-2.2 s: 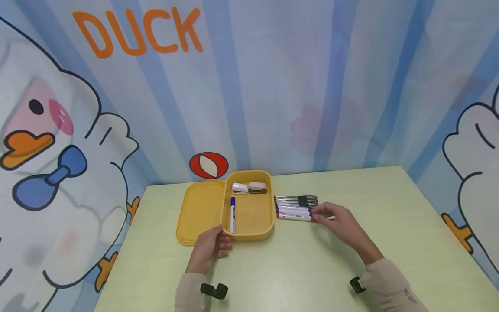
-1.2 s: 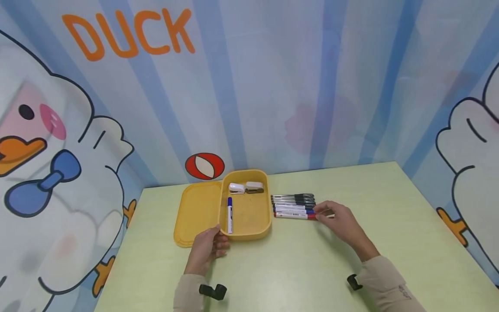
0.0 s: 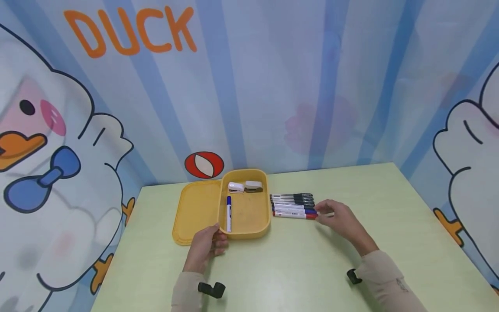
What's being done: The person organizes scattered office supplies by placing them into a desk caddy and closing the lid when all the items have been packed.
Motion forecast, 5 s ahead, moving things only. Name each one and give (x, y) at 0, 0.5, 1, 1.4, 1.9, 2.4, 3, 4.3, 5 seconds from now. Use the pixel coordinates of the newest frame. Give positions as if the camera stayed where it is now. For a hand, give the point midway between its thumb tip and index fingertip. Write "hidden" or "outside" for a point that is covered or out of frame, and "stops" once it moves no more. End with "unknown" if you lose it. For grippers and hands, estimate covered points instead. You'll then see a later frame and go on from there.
white marker with red cap: (295, 216) (295, 216) (295, 218) (295, 219) (295, 220) (296, 218) (297, 216) (300, 210) (297, 205)
right hand: (310, 209) (308, 211) (307, 213) (307, 214) (308, 217) (309, 216) (310, 210) (312, 199) (310, 191)

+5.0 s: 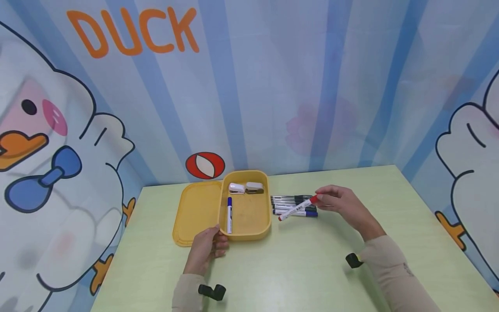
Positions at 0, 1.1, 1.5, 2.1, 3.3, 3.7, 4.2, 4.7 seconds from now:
white marker with red cap: (299, 207) (280, 202) (272, 205) (262, 207) (247, 213) (242, 214) (238, 214) (238, 214)
right hand: (311, 193) (291, 185) (283, 185) (272, 184) (252, 190) (246, 191) (241, 191) (238, 189)

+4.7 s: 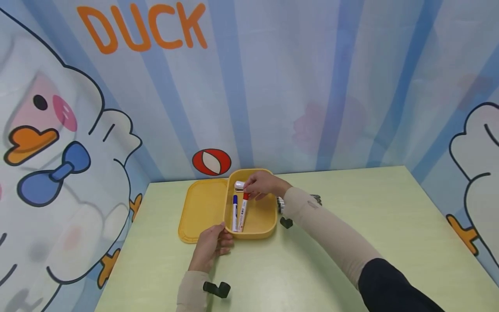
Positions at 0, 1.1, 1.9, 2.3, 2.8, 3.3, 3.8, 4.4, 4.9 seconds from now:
right hand: (244, 188) (244, 192) (247, 188) (262, 186) (285, 187) (301, 194) (310, 197) (315, 199) unknown

